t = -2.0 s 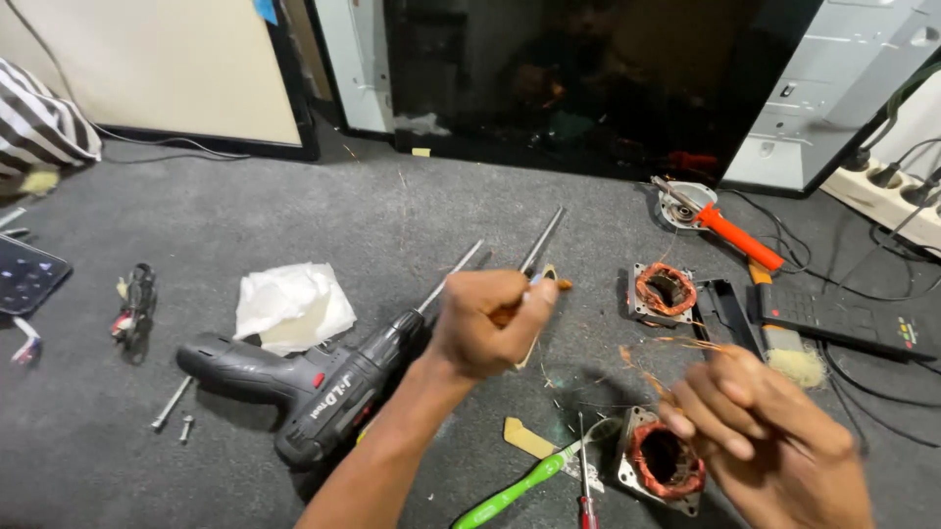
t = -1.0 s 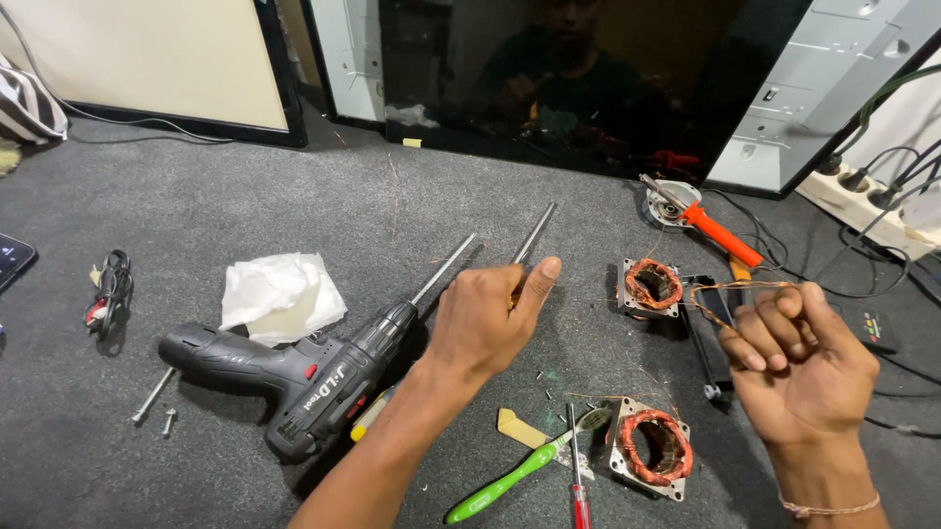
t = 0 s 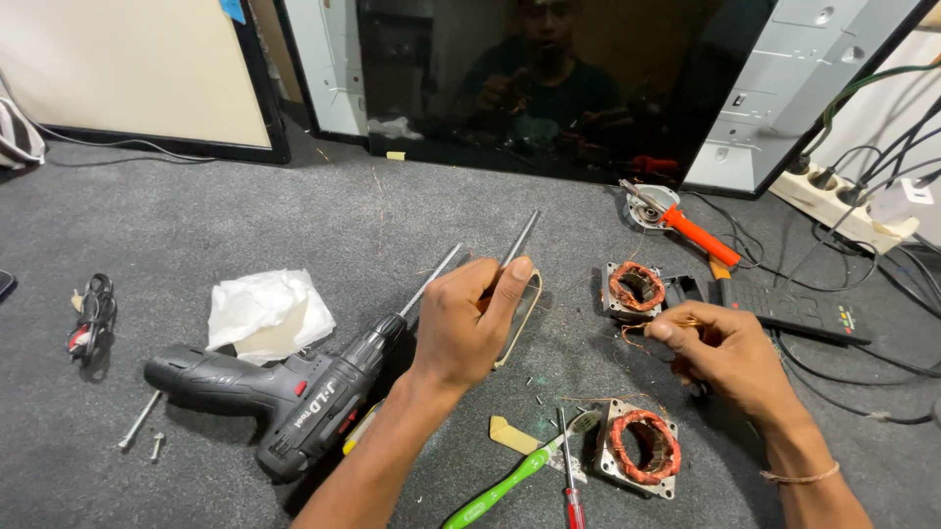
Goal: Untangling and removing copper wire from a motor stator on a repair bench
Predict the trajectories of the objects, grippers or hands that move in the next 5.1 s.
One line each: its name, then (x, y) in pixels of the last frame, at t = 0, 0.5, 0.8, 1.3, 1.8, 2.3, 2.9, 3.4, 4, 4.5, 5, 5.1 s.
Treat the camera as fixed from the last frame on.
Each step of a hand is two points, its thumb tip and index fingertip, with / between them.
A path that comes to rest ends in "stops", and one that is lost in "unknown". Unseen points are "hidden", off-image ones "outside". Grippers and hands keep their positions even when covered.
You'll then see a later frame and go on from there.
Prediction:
orange copper wire coil: (491, 294) (511, 300) (519, 304) (508, 298) (485, 284) (492, 295) (478, 277) (431, 228) (445, 286) stops
thin tangled copper wire strands: (647, 331) (673, 297) (695, 286) (658, 364) (783, 403) (810, 327) (794, 278) (698, 308) (633, 339) (605, 347) (672, 312) (671, 308)
left hand: (522, 267)/(485, 314) (505, 244)/(493, 302) (523, 260)/(500, 301) (488, 243)/(495, 294) (454, 229)/(471, 269) (485, 244)/(483, 281) (453, 234)/(459, 256) (479, 247)/(458, 223) (601, 345)/(590, 361) (606, 373)/(603, 347) (566, 311)/(577, 328) (573, 315)/(584, 335)
right hand: (653, 327)/(655, 345) (686, 298)/(677, 311) (723, 286)/(708, 298) (712, 399)/(700, 399) (821, 438)/(818, 432) (829, 326)/(845, 296) (868, 276)/(852, 287) (789, 277)/(764, 292) (695, 307)/(677, 301) (619, 353)/(610, 343) (728, 284)/(706, 295) (723, 285)/(705, 292)

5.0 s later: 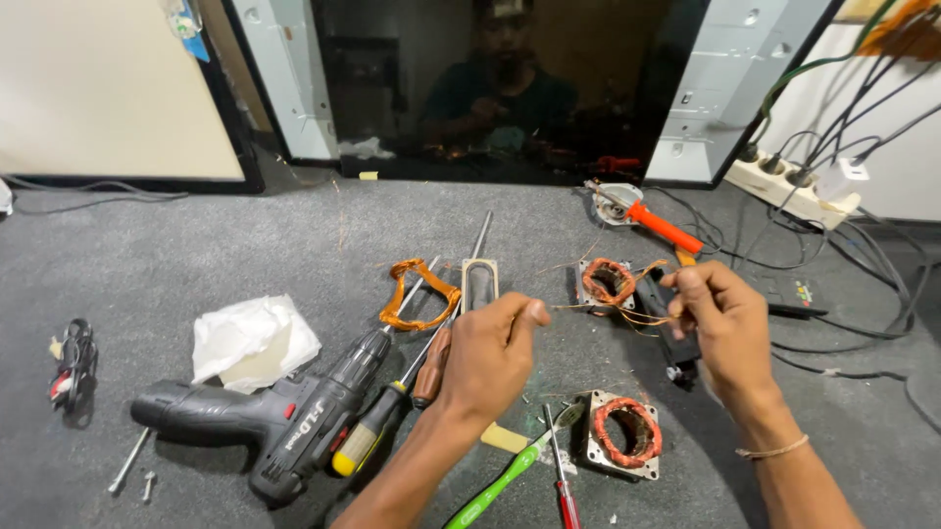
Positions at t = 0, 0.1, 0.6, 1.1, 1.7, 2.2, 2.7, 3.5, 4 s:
thin tangled copper wire strands: (635, 301) (635, 298) (639, 302) (586, 342) (598, 338) (622, 353) (687, 336) (635, 358) (586, 330)
left hand: (535, 310)/(547, 325) (542, 313)/(554, 331) (552, 319)/(554, 332) (541, 317)/(543, 321) (595, 358)/(581, 380) (614, 394)/(592, 415) (630, 458)/(614, 485) (628, 401)/(617, 386) (567, 360)/(562, 367)
right hand: (686, 270)/(667, 283) (682, 272)/(667, 280) (662, 285)/(678, 238) (598, 340)/(581, 339) (610, 318)/(591, 318) (638, 299)/(623, 296) (723, 265)/(715, 260) (661, 295)/(648, 288) (627, 346)/(582, 320)

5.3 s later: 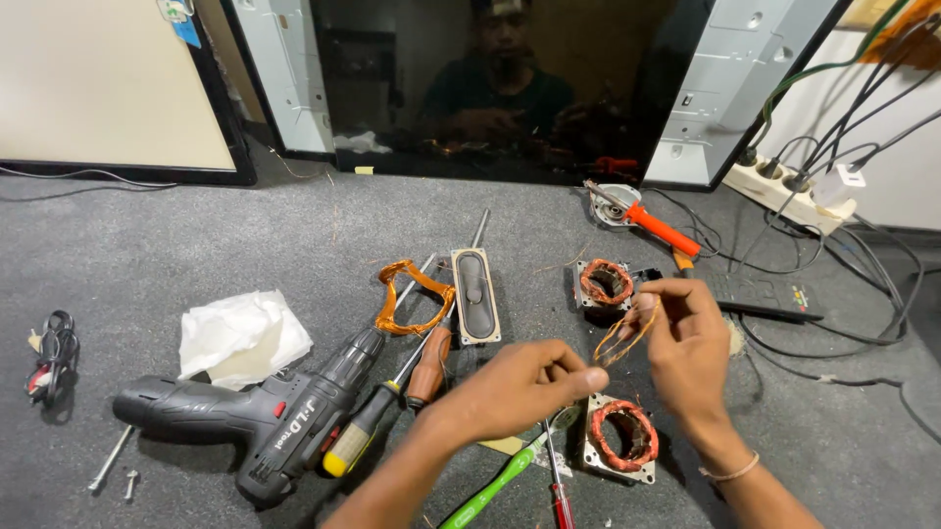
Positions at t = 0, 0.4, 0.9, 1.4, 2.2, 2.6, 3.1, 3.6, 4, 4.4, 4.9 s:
thin tangled copper wire strands: (623, 334) (586, 323) (588, 344) (582, 335) (577, 339) (587, 344) (583, 332) (583, 335) (583, 326) (591, 338) (601, 345)
left hand: (604, 379)/(585, 391) (571, 351)/(565, 384) (576, 360)/(550, 386) (563, 358)/(561, 380) (570, 340)/(564, 346) (576, 357)/(576, 360) (576, 338)/(576, 343) (576, 340)/(570, 344) (574, 339)/(581, 324) (586, 351)/(588, 356) (602, 374)/(595, 384)
right hand: (642, 294)/(640, 292) (608, 326)/(600, 292) (611, 329)/(601, 330) (608, 326)/(591, 301) (585, 340)/(583, 342) (593, 327)/(593, 348) (594, 331)/(588, 321) (598, 333)/(590, 324) (594, 327)/(588, 320) (602, 323)/(596, 317) (612, 315)/(603, 311)

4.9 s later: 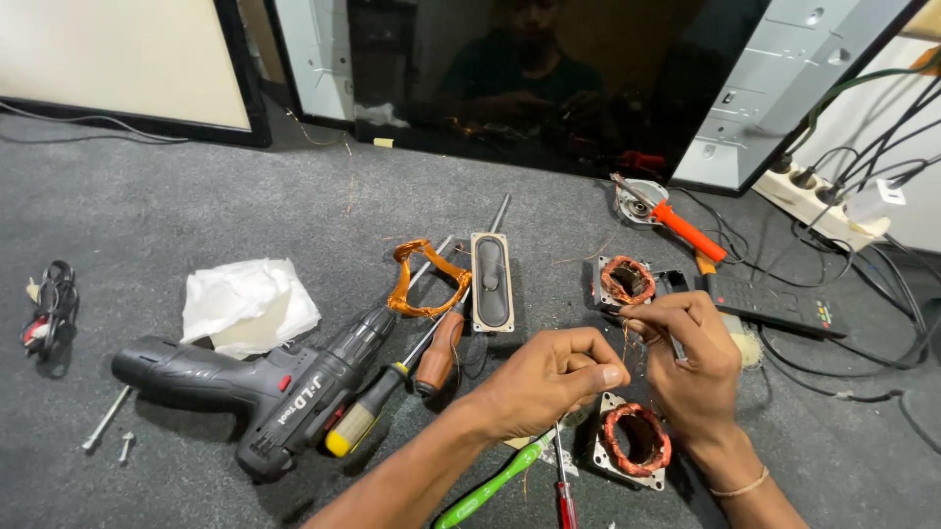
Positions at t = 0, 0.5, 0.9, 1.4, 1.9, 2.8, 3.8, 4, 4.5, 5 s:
thin tangled copper wire strands: (625, 345) (608, 335) (611, 335) (616, 353) (681, 348) (606, 330) (604, 334) (618, 337) (681, 336) (623, 320)
left hand: (626, 376)/(616, 385) (578, 327)/(582, 334) (594, 336)/(587, 357) (623, 373)/(611, 398) (621, 444)/(613, 456) (599, 364)/(589, 377) (584, 352)/(583, 358) (596, 353)/(589, 366) (592, 456)/(577, 455) (611, 370)/(594, 390)
right hand: (636, 315)/(629, 311) (625, 338)/(625, 336) (624, 329)/(633, 330) (624, 331)/(634, 332) (700, 297)/(704, 297) (649, 324)/(648, 295) (636, 358)/(611, 341) (664, 340)/(632, 324) (701, 290)/(697, 292) (648, 312)/(643, 308)

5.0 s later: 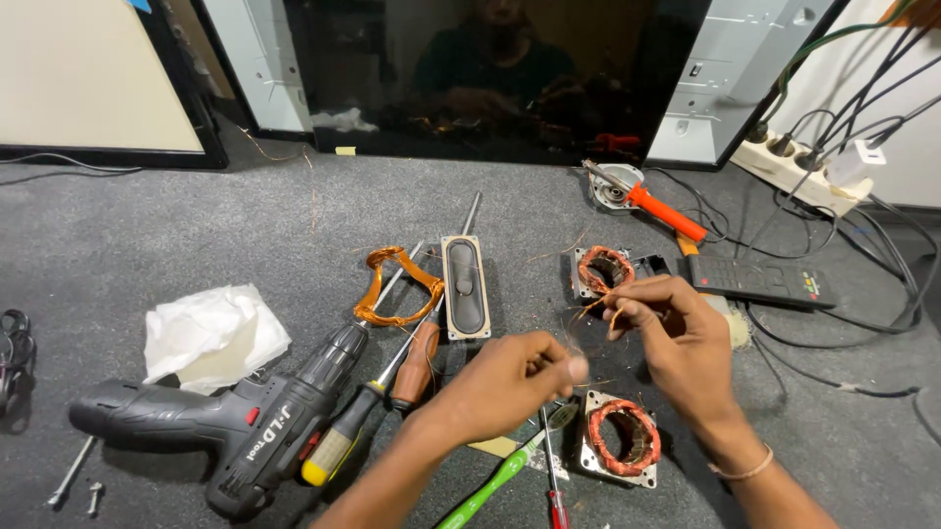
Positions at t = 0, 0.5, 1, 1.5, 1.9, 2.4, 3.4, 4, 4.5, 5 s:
thin tangled copper wire strands: (597, 313) (589, 331) (578, 344) (581, 339) (637, 371) (641, 353) (569, 358) (582, 364) (618, 352) (683, 309)
left hand: (587, 366)/(573, 388) (583, 370)/(581, 382) (567, 334)/(573, 359) (577, 344)/(573, 370) (617, 401)/(581, 424) (596, 459)/(570, 482) (547, 330)/(545, 341) (569, 350)/(571, 358) (606, 377)/(612, 390) (601, 400)/(593, 416)
right hand: (621, 303)/(617, 298) (604, 310)/(597, 306) (594, 341)/(581, 331) (602, 346)/(584, 319) (630, 307)/(626, 317) (653, 296)/(653, 297) (591, 358)/(590, 377) (577, 356)/(584, 357) (621, 320)/(631, 329) (715, 261)/(715, 271)

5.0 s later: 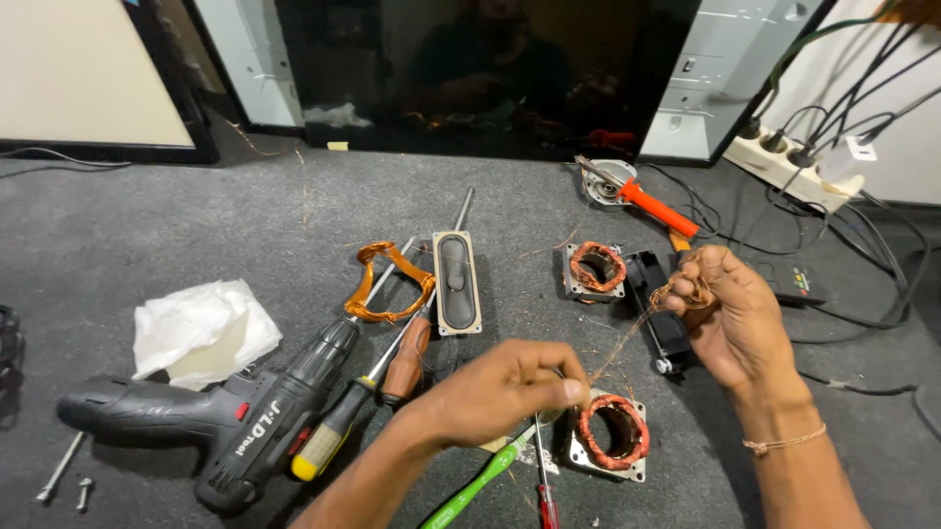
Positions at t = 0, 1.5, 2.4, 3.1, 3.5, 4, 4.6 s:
thin tangled copper wire strands: (669, 301) (631, 296) (620, 345) (574, 328) (626, 296) (572, 315) (556, 343)
left hand: (587, 393)/(580, 410) (544, 318)/(544, 338) (604, 378)/(575, 347) (560, 347)/(545, 359) (563, 339)/(543, 362) (514, 306)/(508, 310) (543, 341)/(535, 344)
right hand: (701, 253)/(701, 263) (701, 252)/(699, 261) (620, 301)/(605, 292) (592, 318)/(583, 334) (683, 254)/(674, 266) (600, 312)/(592, 318) (566, 342)/(555, 345)

